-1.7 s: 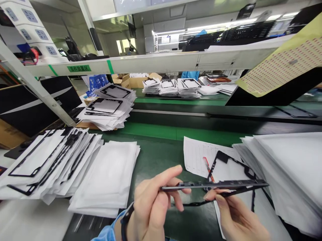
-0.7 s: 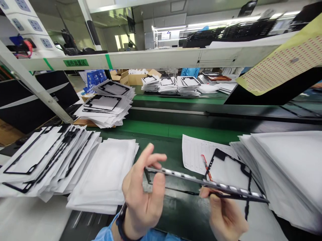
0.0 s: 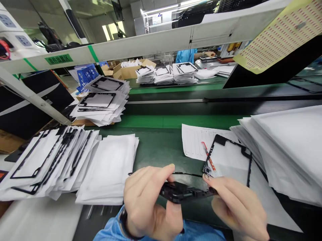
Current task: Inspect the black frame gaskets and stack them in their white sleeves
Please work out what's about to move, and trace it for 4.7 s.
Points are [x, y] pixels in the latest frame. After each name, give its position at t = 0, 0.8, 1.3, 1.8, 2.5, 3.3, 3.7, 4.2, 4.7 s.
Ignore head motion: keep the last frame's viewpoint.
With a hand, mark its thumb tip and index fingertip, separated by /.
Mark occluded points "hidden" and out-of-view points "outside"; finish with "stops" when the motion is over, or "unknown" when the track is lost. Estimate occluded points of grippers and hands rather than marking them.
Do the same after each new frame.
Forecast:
black frame gasket: [181, 187] [175, 178] [167, 188] [154, 187] [175, 133] [193, 154] [196, 156] [185, 149] [164, 152]
left hand: [174, 193]/[178, 169] [109, 171]/[122, 169] [89, 179]/[108, 169] [77, 182]/[100, 170] [152, 148]/[148, 139] [147, 159]/[144, 155] [149, 159]/[148, 158] [170, 162]/[170, 159] [178, 160]/[175, 159]
right hand: [220, 185]/[201, 181] [244, 192]/[242, 190] [239, 217]/[223, 212] unknown

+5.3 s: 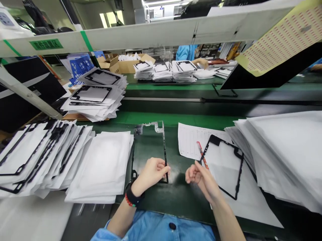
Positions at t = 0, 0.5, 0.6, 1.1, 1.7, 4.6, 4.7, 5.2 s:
black frame gasket: [150, 153] [154, 162] [154, 162] [157, 162] [174, 178] hidden hidden [98, 160]
black frame gasket: hidden hidden hidden hidden hidden [295, 142] [236, 132] [154, 169]
white sleeve: [292, 151] [292, 151] [292, 151] [292, 151] [292, 151] [296, 143] [237, 131] [151, 170]
left hand: [171, 167]/[168, 172] [142, 176]/[136, 165] [139, 182]/[133, 169] [142, 180]/[142, 173] [150, 196]/[149, 189] [182, 165]/[178, 151] [181, 163]/[176, 150] [136, 160]/[137, 165]
right hand: [193, 161]/[192, 179] [183, 171]/[180, 174] [181, 174]/[178, 174] [175, 179]/[172, 174] [191, 187]/[189, 181] [271, 136]/[268, 135] [228, 143]/[227, 142] [175, 172]/[170, 173]

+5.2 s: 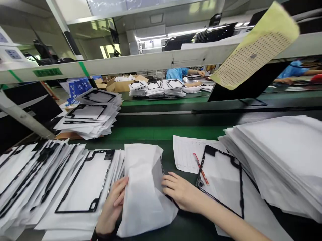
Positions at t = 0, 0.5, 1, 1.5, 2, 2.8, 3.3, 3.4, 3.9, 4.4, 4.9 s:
black frame gasket: [148, 187] [180, 161] [193, 184] [191, 186] [206, 192] [200, 192] [176, 197] [174, 201] [173, 201] [172, 198] [172, 183]
white sleeve: [145, 189] [136, 189] [128, 190] [93, 192] [85, 191] stops
right hand: [171, 188]/[166, 191] [203, 152]/[201, 153] [213, 167]/[210, 168] [213, 170]/[211, 170] [207, 178]/[209, 178] [199, 181]/[200, 180] [204, 196]/[192, 198] [205, 201]/[194, 203] [201, 208]/[192, 204] [198, 204]/[188, 205] [222, 189]/[219, 186]

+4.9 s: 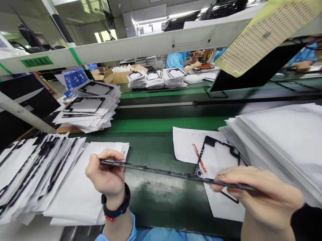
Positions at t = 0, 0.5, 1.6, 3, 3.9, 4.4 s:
black frame gasket: [171, 174] [162, 182] [174, 148] [187, 157] [154, 170] [163, 160]
left hand: [95, 155]/[121, 159] [91, 159]/[112, 161] [147, 150]/[149, 152] [140, 164]/[143, 161] [156, 179]/[153, 169] [137, 143]/[141, 149]
right hand: [223, 180]/[220, 177] [222, 203]/[215, 202] [219, 151]/[209, 150] [271, 180]/[221, 149] [216, 163]/[218, 169] [181, 181]/[171, 167]

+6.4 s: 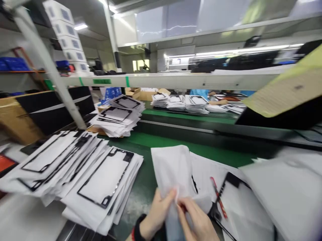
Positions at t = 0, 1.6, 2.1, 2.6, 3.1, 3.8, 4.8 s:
black frame gasket: [179, 194] [198, 207] [193, 203] [220, 222] [211, 214] [191, 222] [182, 207]
white sleeve: [175, 181] [106, 178] [112, 174] stops
left hand: [176, 188]/[173, 186] [102, 164]/[94, 162] [163, 193]/[170, 167] [184, 219]/[198, 194] [168, 195]/[172, 171] [194, 219]/[192, 206] [122, 170]/[128, 171]
right hand: [189, 206]/[182, 208] [225, 203]/[218, 214] [214, 208]/[209, 218] [209, 216]/[201, 217] [215, 218]/[207, 218] outside/[212, 228] outside

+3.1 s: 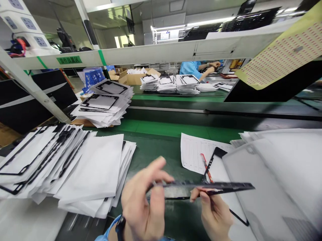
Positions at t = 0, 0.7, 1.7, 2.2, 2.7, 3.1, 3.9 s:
black frame gasket: [199, 189] [178, 204] [169, 191] [166, 194] [156, 190] [177, 176] [192, 165]
left hand: [155, 181]/[157, 157] [180, 205]/[178, 191] [101, 163]/[112, 162] [96, 166]/[109, 166] [97, 168]/[107, 168] [147, 147]/[120, 132] [146, 165]/[143, 164]
right hand: [203, 190]/[195, 190] [214, 213]/[199, 203] outside/[230, 228] outside/[226, 232] [224, 229]/[197, 223] [235, 196]/[216, 196] [249, 203]/[236, 171]

